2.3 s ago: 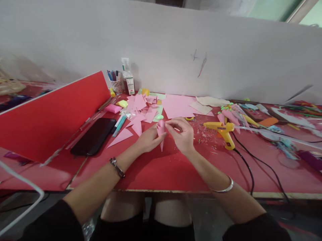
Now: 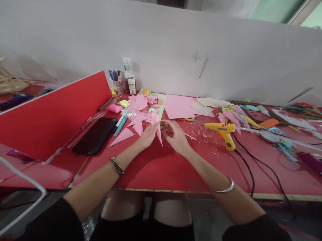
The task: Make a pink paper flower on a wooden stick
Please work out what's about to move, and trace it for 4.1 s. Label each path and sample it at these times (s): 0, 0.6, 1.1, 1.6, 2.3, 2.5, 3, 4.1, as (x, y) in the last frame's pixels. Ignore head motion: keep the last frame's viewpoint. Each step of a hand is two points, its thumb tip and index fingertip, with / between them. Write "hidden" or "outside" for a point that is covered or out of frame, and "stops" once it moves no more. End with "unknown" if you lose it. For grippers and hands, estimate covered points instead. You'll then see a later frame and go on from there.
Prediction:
left hand: (160, 122)/(167, 129) (161, 124)/(166, 133) (162, 124)/(159, 135) (158, 123)/(163, 134) (160, 125)/(161, 134) (161, 125)/(159, 132) (162, 125)/(164, 128) (162, 123)/(159, 127)
right hand: (163, 132)/(160, 123) (162, 133)/(159, 131) (162, 131)/(162, 134) (167, 124)/(168, 127) (167, 124)/(165, 128) (165, 128)/(161, 125) (166, 128)/(162, 126) (173, 121)/(172, 125)

